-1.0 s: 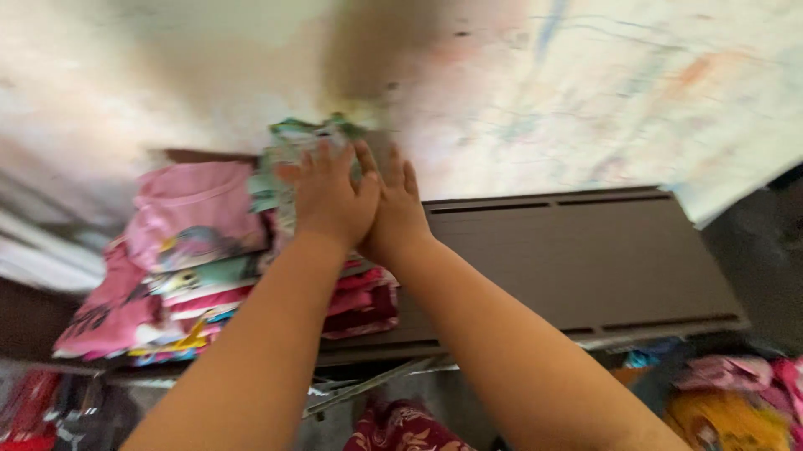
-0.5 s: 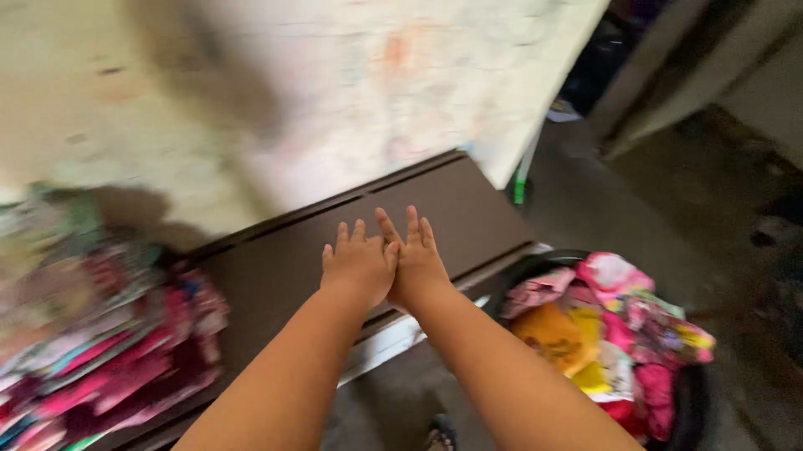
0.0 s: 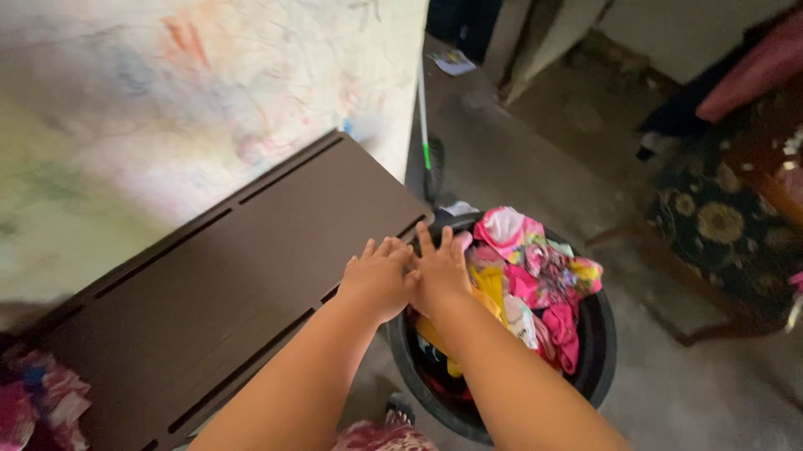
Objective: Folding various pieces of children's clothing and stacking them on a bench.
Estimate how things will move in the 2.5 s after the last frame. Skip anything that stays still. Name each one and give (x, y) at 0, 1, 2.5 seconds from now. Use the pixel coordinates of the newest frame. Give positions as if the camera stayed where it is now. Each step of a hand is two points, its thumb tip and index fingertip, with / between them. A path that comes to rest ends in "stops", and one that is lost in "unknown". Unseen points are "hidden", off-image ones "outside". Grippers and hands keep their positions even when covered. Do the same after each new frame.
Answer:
orange printed children's shirt: (454, 313) (466, 316) (419, 331)
light pink printed garment: (459, 242) (446, 253) (437, 267)
yellow children's garment: (487, 288) (490, 311) (478, 316)
left hand: (416, 275)/(406, 247) (479, 293)/(468, 253) (440, 278)/(440, 287)
right hand: (415, 277)/(401, 244) (520, 329)/(508, 291) (444, 329)/(455, 317)

